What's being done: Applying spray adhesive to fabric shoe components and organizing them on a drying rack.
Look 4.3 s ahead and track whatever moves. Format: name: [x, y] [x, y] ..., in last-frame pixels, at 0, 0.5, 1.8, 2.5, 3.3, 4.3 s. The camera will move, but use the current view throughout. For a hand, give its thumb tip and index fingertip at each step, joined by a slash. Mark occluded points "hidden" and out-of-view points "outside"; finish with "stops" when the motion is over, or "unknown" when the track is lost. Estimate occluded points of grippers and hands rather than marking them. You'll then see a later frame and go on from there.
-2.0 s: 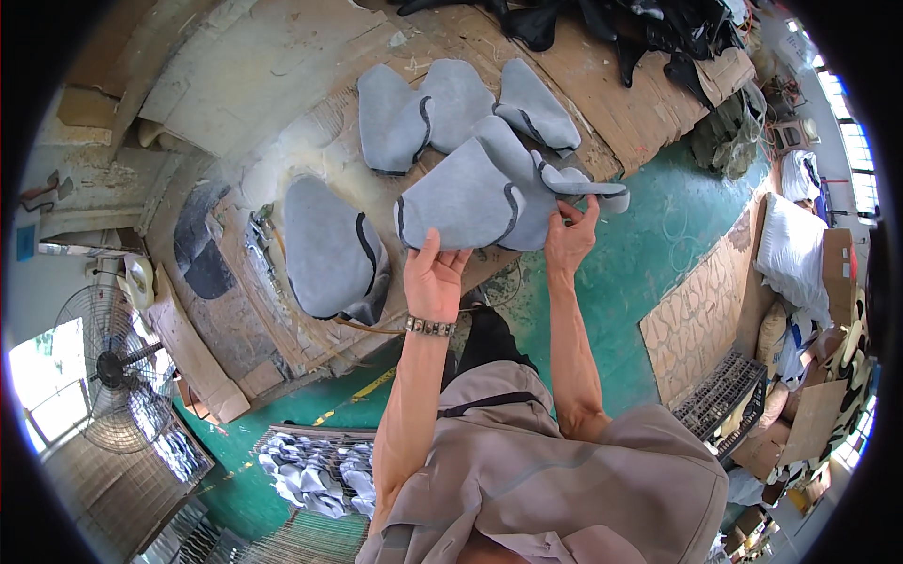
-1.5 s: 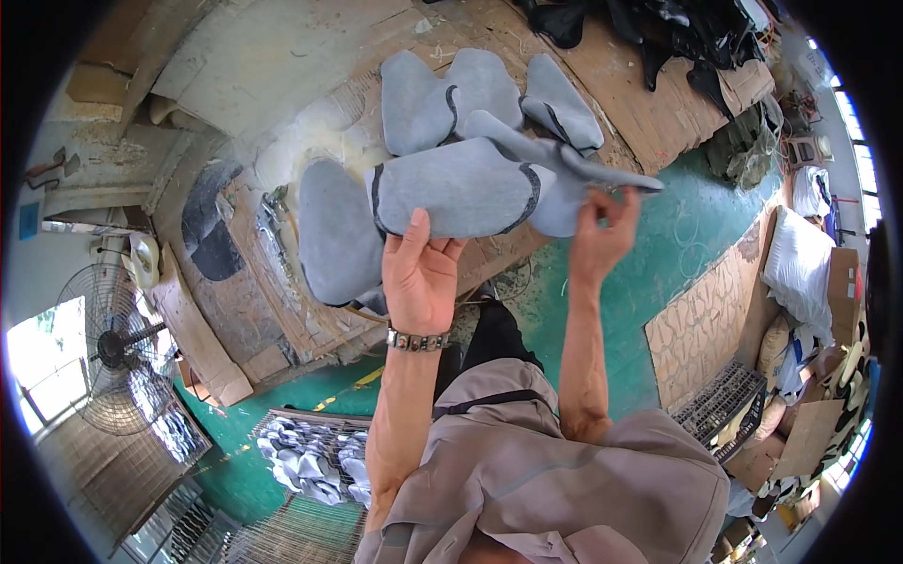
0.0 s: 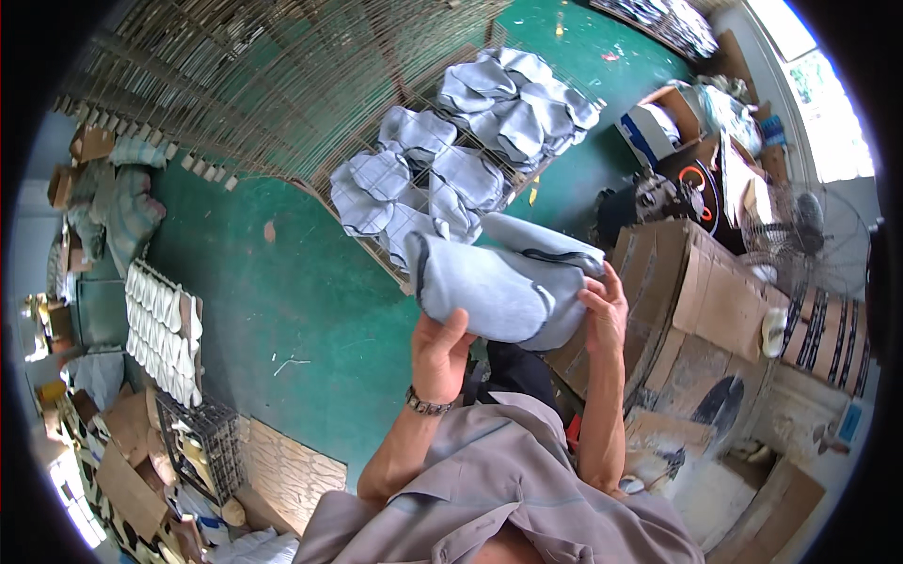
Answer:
pair of gray fabric shoe uppers: [494, 292] [403, 173] [376, 174] [373, 184] stops
gray fabric shoe upper: [543, 244] [450, 143] [400, 128] stops
left hand: [459, 315]/[456, 287] [364, 197]/[358, 193] [350, 209]/[342, 204] [353, 231]/[342, 233] [592, 418]/[596, 413] [605, 535]/[595, 525]
right hand: [583, 293]/[602, 263] [462, 144]/[468, 120] [554, 349]/[569, 337] [513, 377]/[519, 375] [544, 467]/[548, 452] outside/[541, 563]

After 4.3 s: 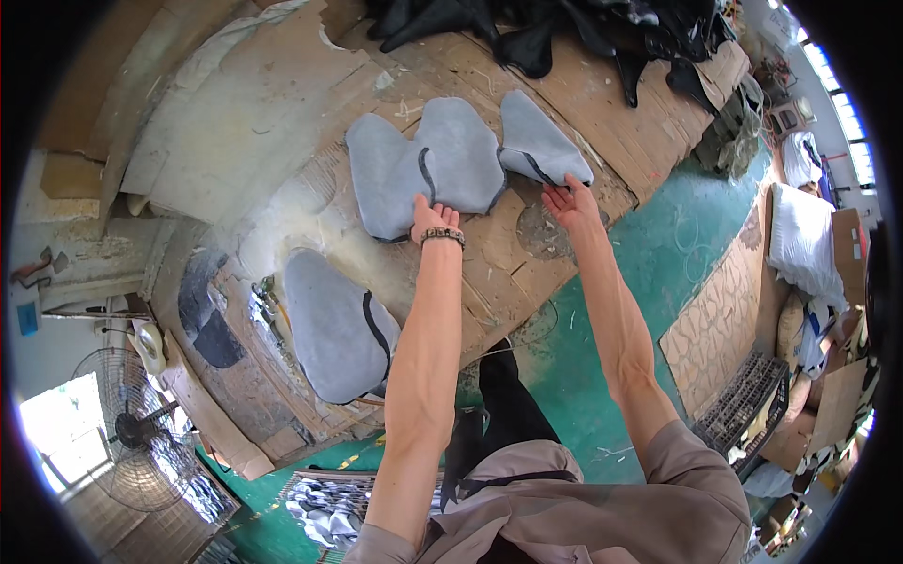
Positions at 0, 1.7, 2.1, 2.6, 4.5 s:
pair of gray fabric shoe uppers: [423, 165] outside outside outside [441, 521]
gray fabric shoe upper: [540, 142] [274, 555] outside outside [388, 518]
left hand: [414, 191]/[426, 205] outside/[328, 561] outside outside [433, 547]/[438, 537]
right hand: [564, 172]/[558, 178] [274, 541]/[265, 523] outside outside [401, 527]/[404, 527]

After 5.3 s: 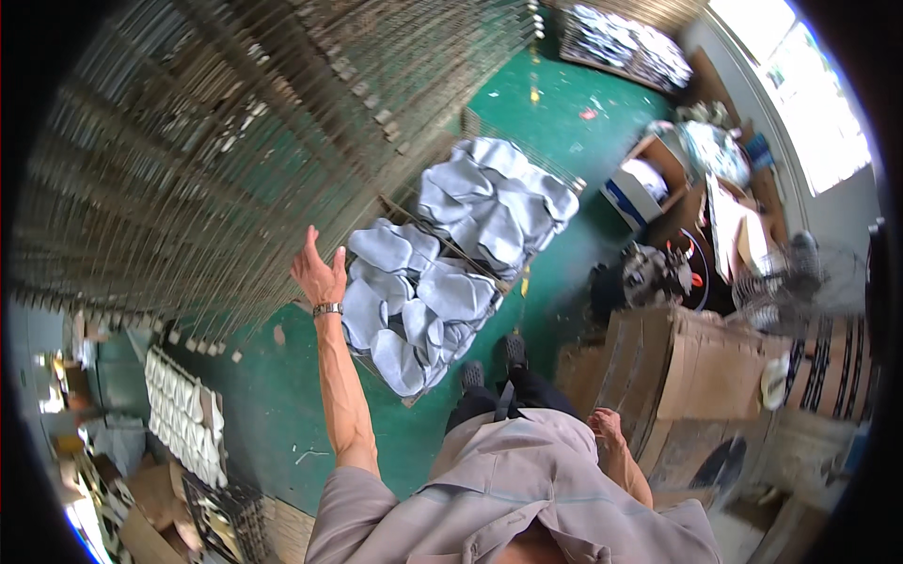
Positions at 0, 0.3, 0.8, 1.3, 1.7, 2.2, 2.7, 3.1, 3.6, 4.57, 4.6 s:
metal spray gun: hidden hidden [668, 525] [668, 525] [675, 521] [673, 528] [632, 552] outside outside outside outside
wire rack shelf: [378, 162] [440, 235] [472, 263] stops
left hand: [344, 249]/[315, 228] [415, 299]/[388, 281] [458, 374]/[457, 371] [454, 400]/[448, 394] [453, 430]/[445, 419] [463, 443]/[459, 433] [504, 404]/[502, 395] [483, 424]/[483, 421] [501, 468]/[499, 465] outside outside
right hand: [597, 412]/[595, 409] [557, 463]/[557, 460] [567, 475]/[566, 468] [653, 517]/[660, 524] [664, 522]/[670, 528] [668, 532]/[669, 536] outside outside outside outside outside

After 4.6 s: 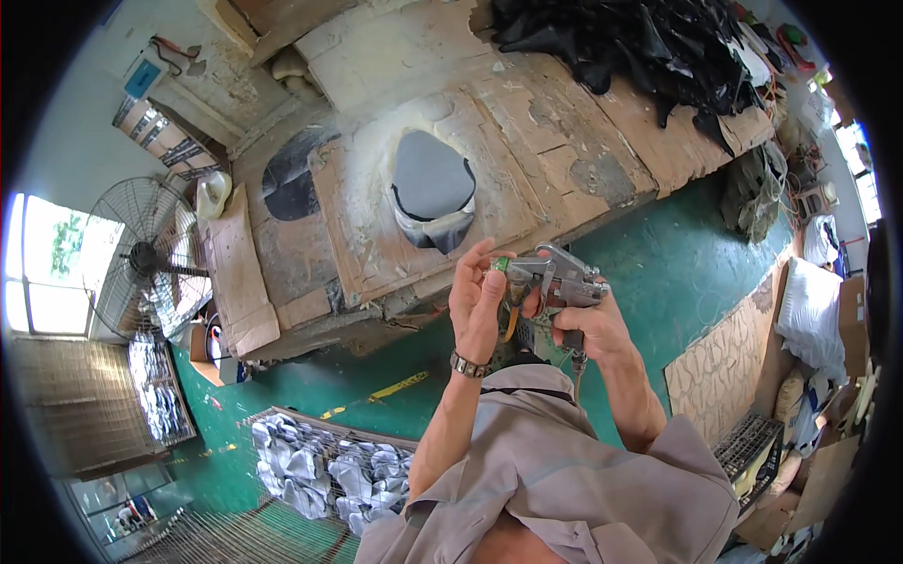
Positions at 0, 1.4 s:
left hand: [500, 272]/[487, 241] [401, 285]/[348, 274]
right hand: [563, 318]/[539, 258] [539, 305]/[528, 263]

